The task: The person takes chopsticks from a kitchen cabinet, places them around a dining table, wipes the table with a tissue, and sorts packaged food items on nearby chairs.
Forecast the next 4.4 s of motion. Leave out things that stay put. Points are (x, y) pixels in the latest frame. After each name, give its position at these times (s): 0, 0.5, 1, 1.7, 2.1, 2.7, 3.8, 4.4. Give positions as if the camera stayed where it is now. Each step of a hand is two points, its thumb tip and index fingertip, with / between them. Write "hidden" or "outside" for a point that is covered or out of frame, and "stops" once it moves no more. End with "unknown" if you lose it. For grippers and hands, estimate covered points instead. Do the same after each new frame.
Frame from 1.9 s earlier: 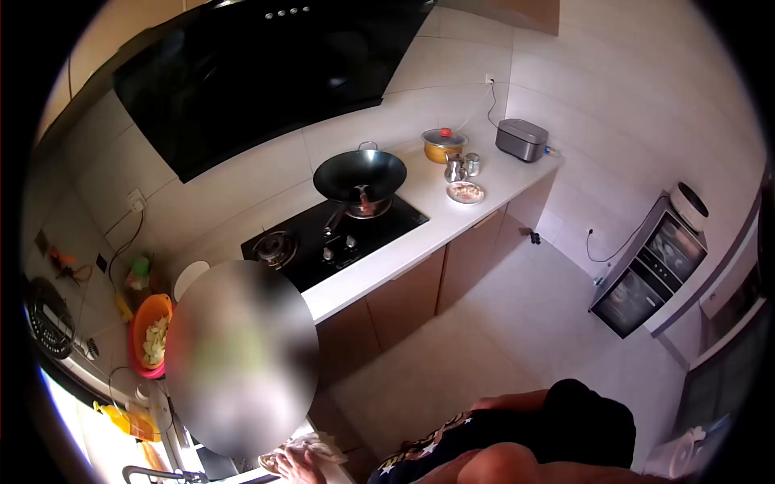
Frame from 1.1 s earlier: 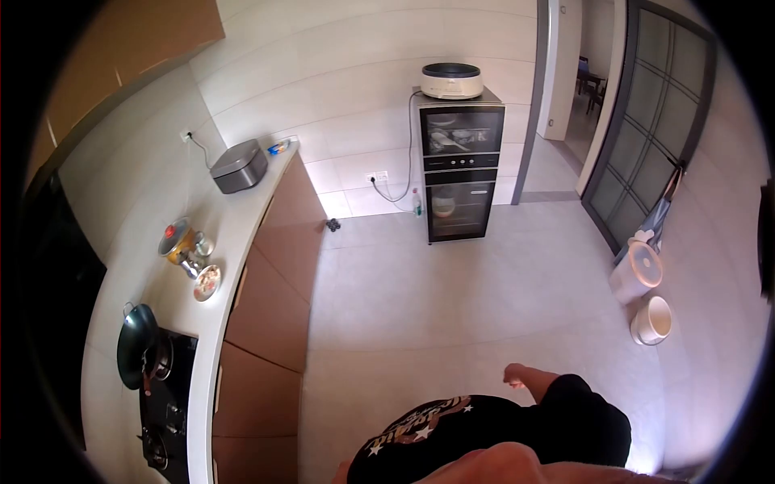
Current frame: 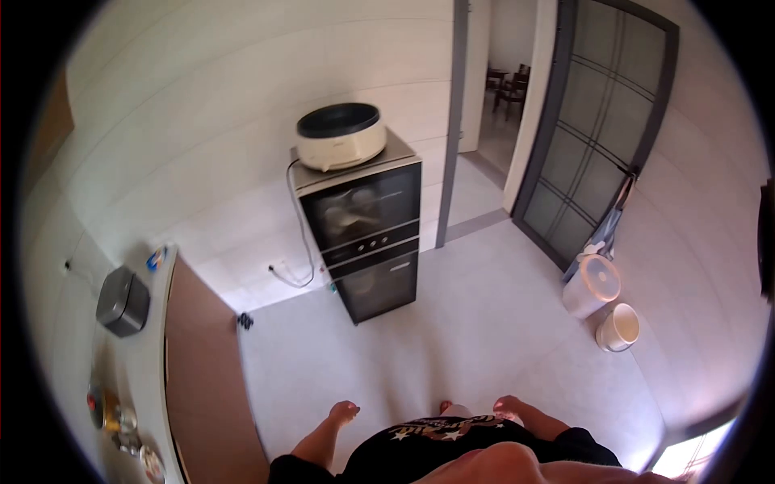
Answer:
upper glass cabinet door: (363, 208) (363, 208) (364, 209) (358, 211) (358, 211) (361, 208) (352, 259) (349, 251)
left hand: (359, 409)/(356, 414) (379, 398)/(377, 406) (391, 390)/(393, 396) (379, 366)/(384, 373) (382, 404)/(388, 412) (355, 364)/(357, 372) (369, 342)/(360, 344) (374, 252)/(352, 239)
right hand: (493, 411)/(496, 415) (462, 238)/(461, 240) (414, 154)/(415, 152) (364, 172)/(360, 167) (353, 167)/(351, 166) (399, 160)/(405, 158) (367, 179)/(372, 167) (370, 184)/(372, 180)

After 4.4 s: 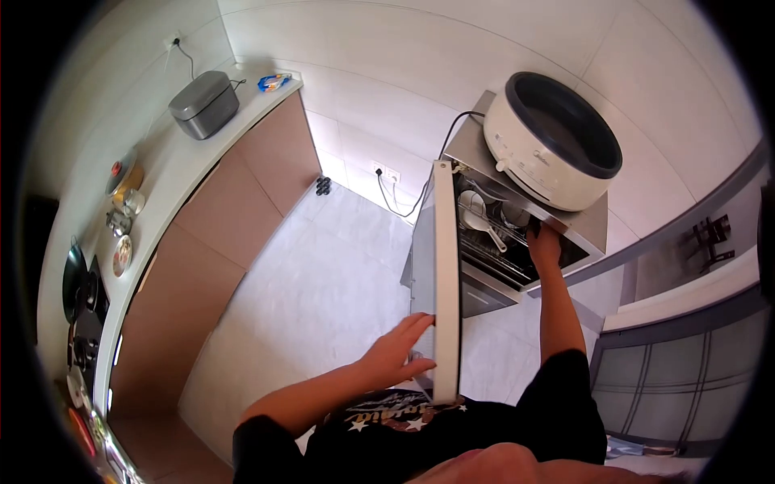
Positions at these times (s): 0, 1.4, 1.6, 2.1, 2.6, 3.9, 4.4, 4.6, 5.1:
upper glass cabinet door: (436, 281) (456, 281) (456, 281) (456, 281) (456, 281) (476, 275) (391, 270) (370, 255) (359, 247)
black power plug with cord: (379, 172) (379, 172) (380, 171) (367, 181) (374, 190) hidden hidden hidden hidden
left hand: (432, 363)/(432, 316) (379, 172)/(374, 172) (379, 171)/(376, 174) (371, 180)/(366, 182) (342, 249)/(336, 250) (361, 345)/(360, 344) (352, 375)/(347, 355) (328, 357)/(313, 335) (341, 369)/(331, 364)
right hand: (533, 227)/(540, 223) (424, 242)/(418, 249) (423, 238)/(419, 246) (417, 228)/(414, 238) (430, 266)/(431, 271) (537, 348)/(533, 344) (540, 266)/(546, 267) (537, 228)/(555, 220) (541, 218)/(554, 210)

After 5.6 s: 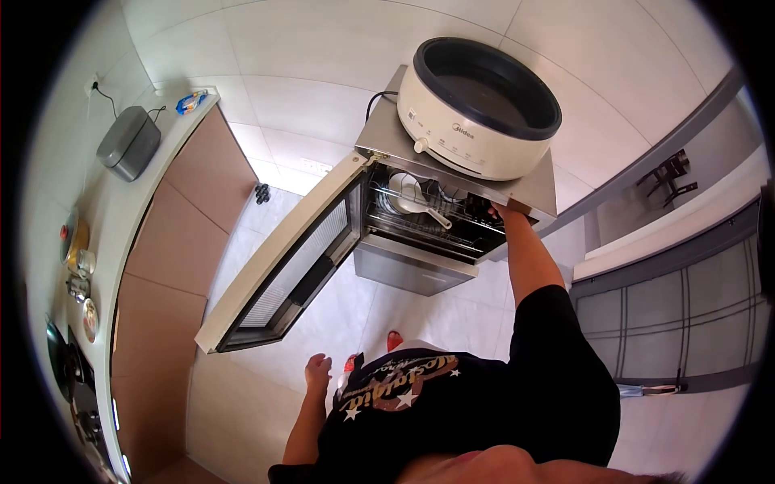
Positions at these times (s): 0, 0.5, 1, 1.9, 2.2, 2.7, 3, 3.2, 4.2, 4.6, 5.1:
upper glass cabinet door: (291, 261) (291, 261) (291, 261) (291, 261) (291, 261) (291, 261) (291, 261) (291, 261) (384, 280) (485, 267) (562, 264)
bundle of black chopsticks: hidden (413, 286) (388, 328) (372, 331) (372, 331) (373, 333) (272, 305) (171, 313) (365, 344) (494, 322) (597, 291)
pair of black chopsticks: hidden hidden hidden hidden hidden hidden hidden hidden (490, 358) (562, 368) (576, 338)
left hand: (329, 360)/(325, 356) (381, 306)/(389, 300) (371, 317)/(373, 320) (377, 320)/(378, 322) (379, 323)/(388, 324) (389, 345)/(395, 345) (312, 327)/(317, 326) (206, 326)/(214, 321) (374, 348)/(379, 352) (503, 319)/(504, 321) (600, 311)/(597, 315)
right hand: (489, 194)/(496, 193) (419, 324)/(416, 321) (388, 366)/(385, 357) (380, 365)/(372, 359) (383, 364)/(372, 358) (487, 219)/(489, 219) (484, 193)/(493, 183) (487, 194)/(496, 189) (470, 385)/(468, 382) (544, 389)/(541, 388) (560, 356)/(556, 357)

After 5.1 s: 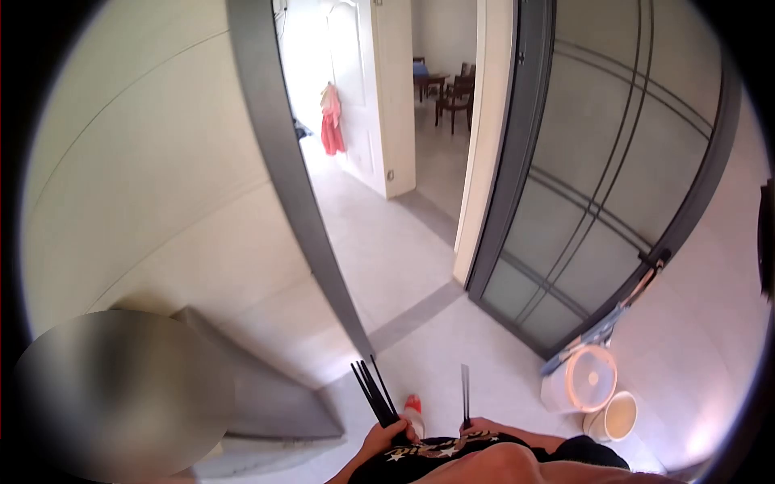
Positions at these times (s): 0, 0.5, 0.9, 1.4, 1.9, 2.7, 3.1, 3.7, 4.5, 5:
bundle of black chopsticks: (380, 403) (427, 230) (385, 161) (366, 158) (407, 124) (444, 110) (471, 99) (472, 93) (497, 84) (486, 80)
pair of black chopsticks: (466, 397) (478, 268) (416, 200) (392, 171) (429, 132) (461, 111) (482, 104) (488, 97) (508, 86) (497, 83)
left hand: (404, 421)/(408, 425) (441, 237)/(437, 244) (396, 163)/(397, 167) (374, 159)/(375, 161) (413, 127)/(413, 128) (448, 111)/(450, 112) (474, 101)/(475, 101) (475, 94)/(475, 95) (500, 85)/(500, 86) (489, 82)/(489, 82)
right hand: (459, 435)/(459, 435) (467, 285)/(466, 292) (431, 207)/(432, 210) (404, 167)/(403, 172) (439, 129)/(437, 132) (469, 108)/(468, 110) (490, 103)/(490, 105) (494, 97)/(494, 98) (514, 86)/(514, 87) (503, 83)/(503, 84)

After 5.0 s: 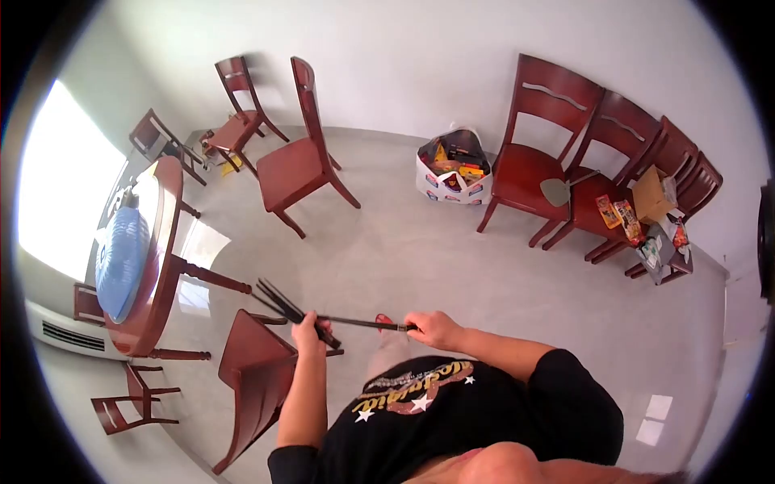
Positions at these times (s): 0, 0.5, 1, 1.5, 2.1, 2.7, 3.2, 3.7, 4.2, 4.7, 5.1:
bundle of black chopsticks: (295, 315) (254, 231) (204, 228) (164, 225) (147, 233) (143, 220) (139, 218) (137, 225) (147, 231) (144, 216) (148, 229)
pair of black chopsticks: (367, 323) (302, 236) (239, 214) (194, 209) (176, 154) (162, 173) stops
pair of black chopsticks: hidden hidden hidden hidden hidden hidden hidden hidden (141, 209) (140, 196) (157, 188)
left hand: (314, 312)/(313, 315) (267, 230)/(267, 233) (214, 223)/(215, 225) (171, 217)/(172, 220) (151, 226)/(153, 227) (148, 213)/(150, 214) (143, 210)/(145, 211) (140, 221)/(144, 220) (151, 224)/(155, 224) (149, 213)/(151, 211) (153, 224)/(156, 222)
right hand: (410, 334)/(409, 324) (328, 237)/(331, 232) (257, 198)/(257, 199) (201, 195)/(202, 195) (184, 145)/(185, 145) (165, 160)/(166, 161) (154, 178)/(155, 179) (137, 222)/(138, 224) (143, 212)/(145, 214) (144, 202)/(144, 206) (162, 189)/(164, 189)

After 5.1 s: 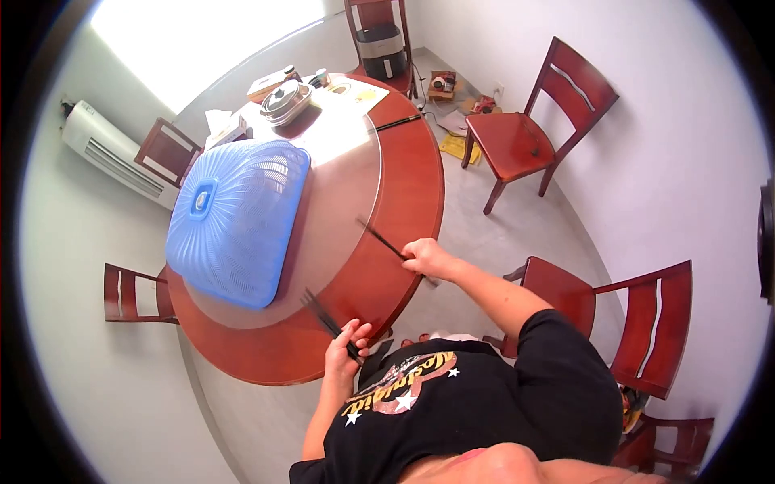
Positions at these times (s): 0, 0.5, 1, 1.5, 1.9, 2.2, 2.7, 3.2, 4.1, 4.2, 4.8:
bundle of black chopsticks: (332, 327) (311, 367) (311, 370) (293, 371) (247, 366) (240, 355) (217, 357) (199, 348) (168, 362) (165, 358) (160, 324)
pair of black chopsticks: (394, 249) (376, 256) (371, 261) (367, 266) (368, 263) (376, 266) stops
pair of black chopsticks: hidden hidden hidden hidden hidden hidden (227, 339) (202, 326) (248, 359) (244, 352) (243, 346)
left hand: (348, 327)/(355, 322) (318, 355)/(322, 352) (315, 356)/(320, 354) (300, 362)/(304, 360) (257, 364)/(262, 362) (249, 370)/(257, 369) (230, 367)/(237, 367) (210, 358)/(217, 359) (171, 366)/(175, 365) (167, 362)/(172, 362) (160, 329)/(165, 329)
right hand: (404, 263)/(405, 258) (396, 259)/(396, 260) (386, 265)/(385, 263) (382, 270)/(381, 269) (379, 266)/(380, 263) (246, 355)/(250, 348) (223, 339)/(225, 341) (200, 338)/(201, 338) (247, 360)/(254, 364) (243, 356)/(249, 358) (244, 357)/(246, 354)

